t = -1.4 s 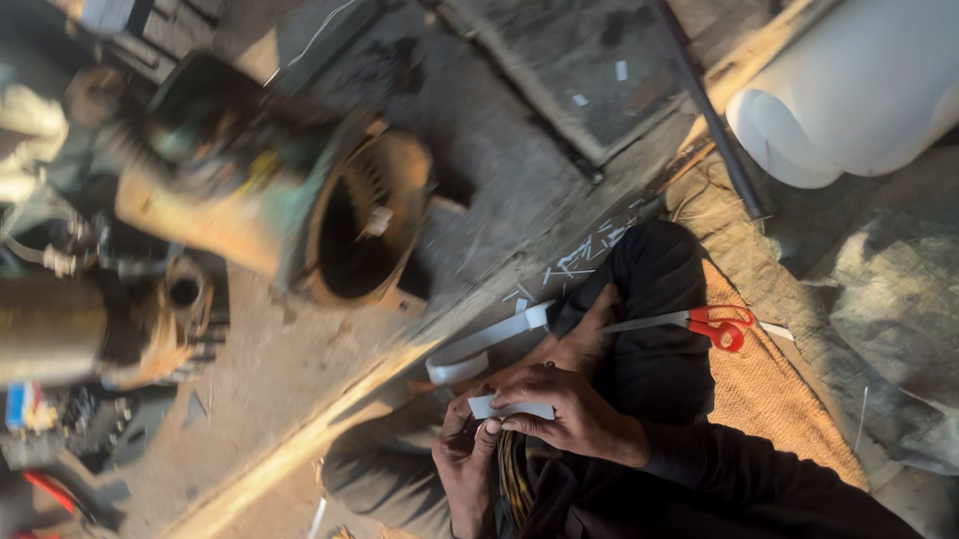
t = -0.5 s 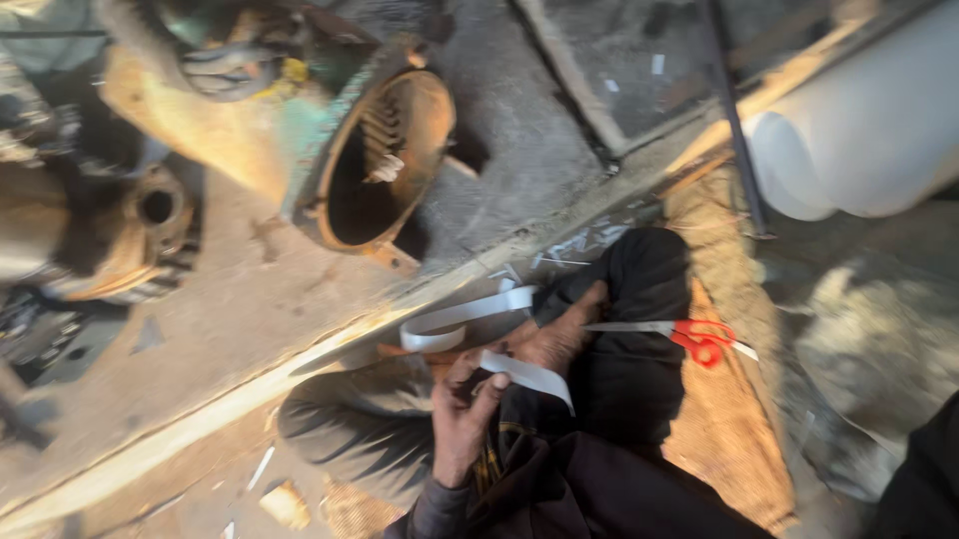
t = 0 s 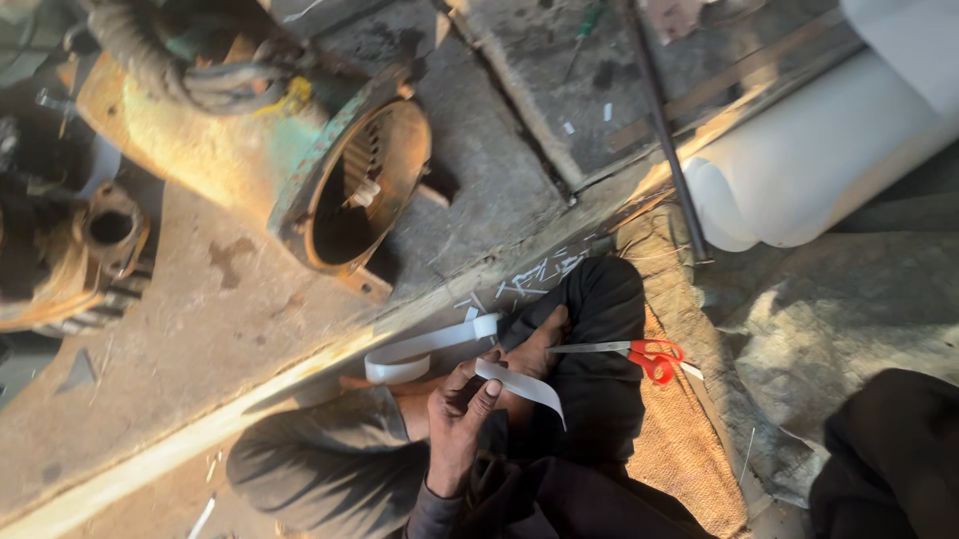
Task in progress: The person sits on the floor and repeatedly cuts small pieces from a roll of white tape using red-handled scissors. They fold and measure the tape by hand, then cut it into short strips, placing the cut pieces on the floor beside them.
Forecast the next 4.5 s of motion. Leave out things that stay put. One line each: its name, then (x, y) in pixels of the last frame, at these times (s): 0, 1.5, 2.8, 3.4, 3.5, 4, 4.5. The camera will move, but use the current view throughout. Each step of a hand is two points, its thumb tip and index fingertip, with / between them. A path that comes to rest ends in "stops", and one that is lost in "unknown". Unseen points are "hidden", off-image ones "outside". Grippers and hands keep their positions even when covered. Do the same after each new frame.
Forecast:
short white tape strip: (526, 386) (479, 347) (440, 339) (353, 202) (353, 199) (346, 197) (344, 195)
left hand: (496, 386)/(495, 360) (461, 361)/(444, 334) (419, 358)/(405, 336) (272, 279)/(254, 265) stops
right hand: outside (472, 366)/(468, 331) (432, 350)/(429, 321) (360, 212)/(365, 200) (358, 207)/(364, 197) (352, 204)/(359, 195) (350, 202)/(361, 197)

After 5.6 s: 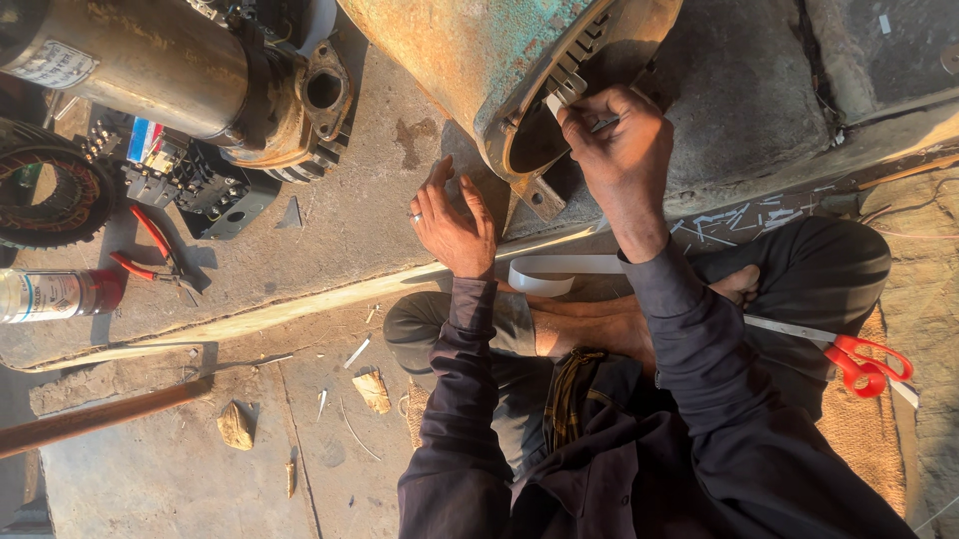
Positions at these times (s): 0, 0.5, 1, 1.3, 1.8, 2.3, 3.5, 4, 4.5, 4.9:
short white tape strip: (556, 105) (574, 114) (576, 125) (567, 113) (567, 114) (568, 115) stops
right hand: (562, 113)/(572, 113) (550, 103)/(568, 95) (560, 137)/(585, 110) (553, 118)/(574, 100) (560, 127)/(577, 105) (562, 135)/(577, 102) (585, 146)/(595, 116) (596, 142)/(602, 113) (596, 128)/(588, 131) (602, 139)/(592, 136)

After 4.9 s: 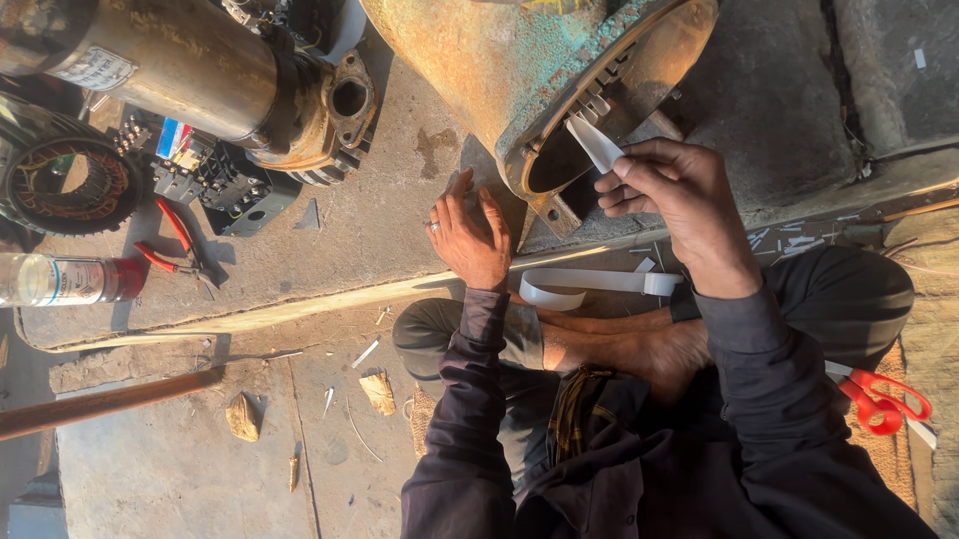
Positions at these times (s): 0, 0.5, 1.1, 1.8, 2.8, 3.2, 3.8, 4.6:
short white tape strip: (595, 144) (588, 134) (594, 152) (587, 150) (595, 147) (590, 140) (577, 132) (583, 132)
right hand: (623, 166)/(613, 161) (599, 167)/(602, 150) (623, 147)/(613, 142) (611, 179)/(619, 170) (616, 174)/(618, 166) (608, 161)/(607, 154) (589, 146)/(588, 138) (576, 205)/(591, 151)

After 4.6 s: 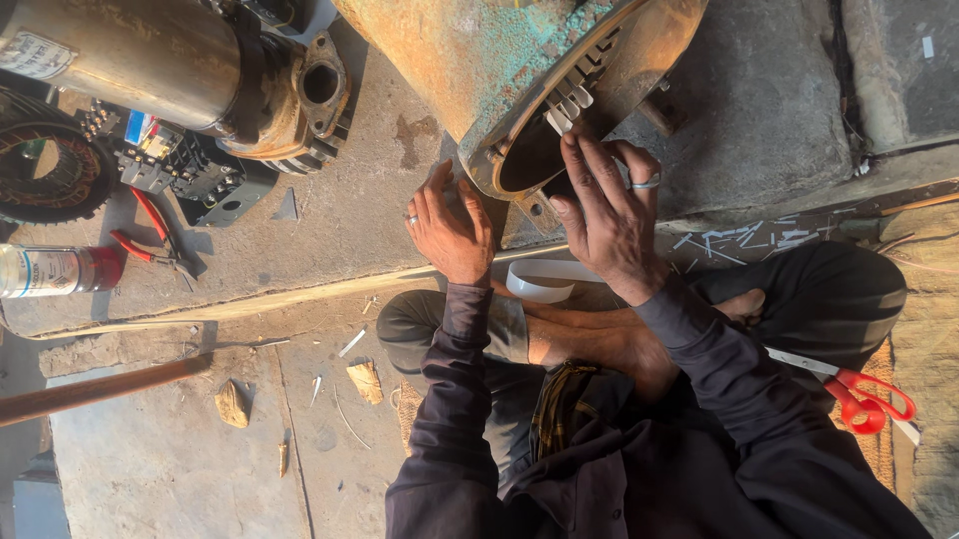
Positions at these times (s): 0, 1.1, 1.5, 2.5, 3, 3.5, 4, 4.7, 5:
short white tape strip: (557, 121) (552, 119) (558, 118) (558, 118) (558, 118) (558, 118) (558, 118) (570, 128) (709, 286)
long curled white tape strip: (545, 273) (545, 273) (545, 273) (557, 275) (601, 282) (595, 313) (581, 311) (562, 332) (547, 310)
left hand: (464, 182)/(445, 165) (462, 185)/(444, 166) (460, 181)/(443, 161) (485, 342)/(476, 324) (548, 289)/(562, 259) (566, 306)/(577, 284) (579, 330)/(591, 304) (542, 337)/(555, 316) (492, 323)/(489, 300)
right hand: (553, 197)/(569, 140) (546, 194)/(560, 137) (589, 229)/(595, 185) (600, 285)/(599, 262) (640, 293)/(638, 260) (617, 337)/(619, 286) (614, 227)/(618, 213) (581, 152)/(590, 149) (815, 334)/(834, 339)

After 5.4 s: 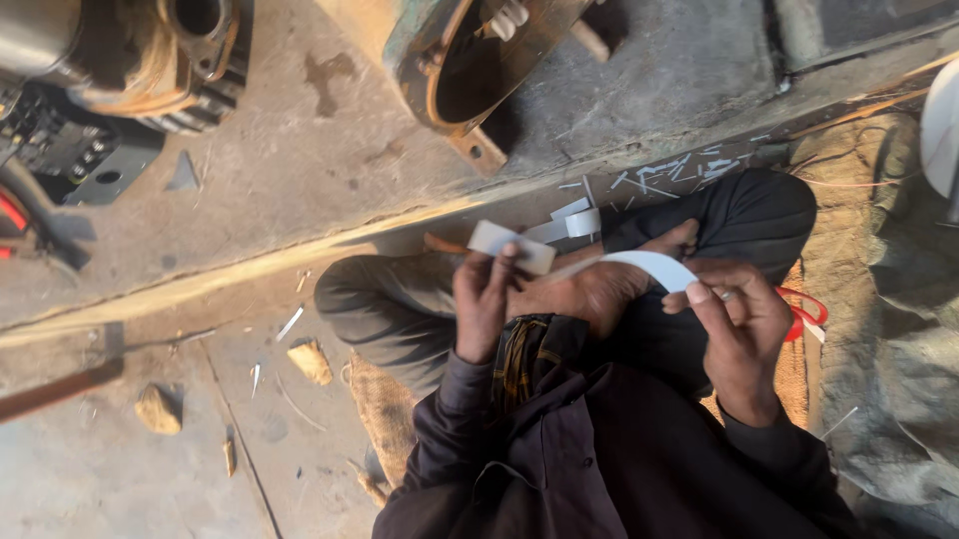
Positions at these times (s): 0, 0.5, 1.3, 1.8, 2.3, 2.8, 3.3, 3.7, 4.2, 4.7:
short white tape strip: (635, 260) (549, 263) (564, 285) (558, 274) (565, 264) (569, 265) (568, 260) (569, 263) (569, 260) (570, 254)
long curled white tape strip: (521, 247) (526, 260) (512, 257) (542, 250) (552, 242) (561, 243) stops
left hand: (509, 251)/(518, 236) (521, 266)/(544, 268) (525, 271)/(542, 274) (542, 278)/(560, 271) (550, 266)/(555, 247) (562, 267)/(555, 216) (553, 264)/(552, 228) (552, 259)/(554, 234) (555, 262)/(549, 227) (555, 262)/(548, 227)
right hand: (697, 288)/(703, 285) (601, 310)/(608, 311) (607, 332)/(608, 311) (570, 257)/(564, 242) (582, 251)/(586, 216) (587, 244)/(584, 217) stops

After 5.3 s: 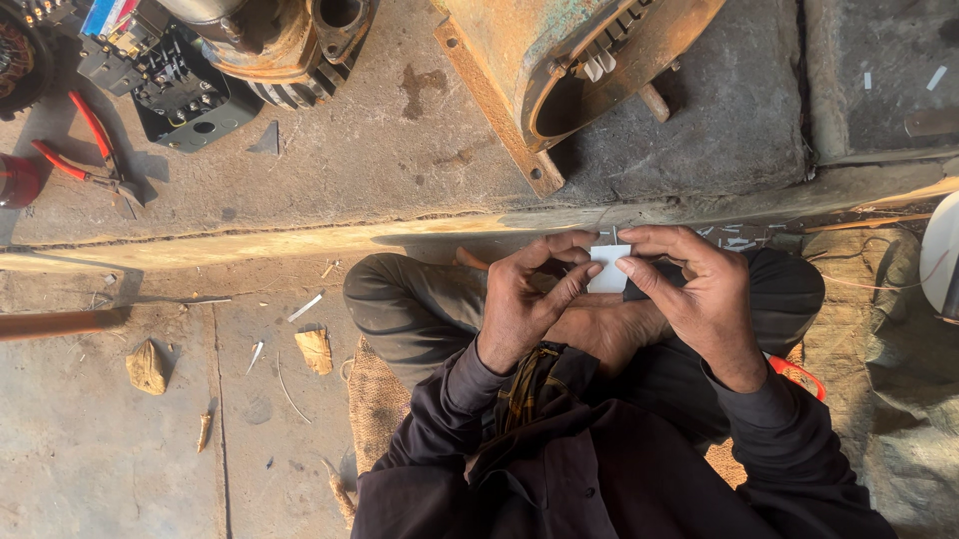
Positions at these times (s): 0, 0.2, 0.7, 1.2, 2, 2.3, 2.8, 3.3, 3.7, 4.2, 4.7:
long curled white tape strip: (607, 256) (607, 256) (607, 258) (607, 258) (607, 259) (607, 259) (604, 255) (604, 255) (604, 255) (597, 259) (575, 247)
left hand: (594, 275)/(589, 234) (594, 276)/(588, 235) (594, 276)/(591, 245) (593, 277)/(590, 247) (594, 277)/(592, 247) (593, 277)/(592, 248) (588, 273)/(588, 246) (589, 274)/(587, 245) (591, 275)/(587, 242) (600, 284)/(584, 229) (584, 270)/(580, 260)
right hand: (624, 265)/(630, 235) (625, 266)/(631, 236) (623, 269)/(628, 240) (624, 267)/(627, 242) (626, 265)/(630, 243) (626, 266)/(628, 244) (622, 262)/(624, 239) (622, 263)/(628, 230) (623, 262)/(627, 240) (620, 260)/(635, 219) (611, 257)/(617, 213)

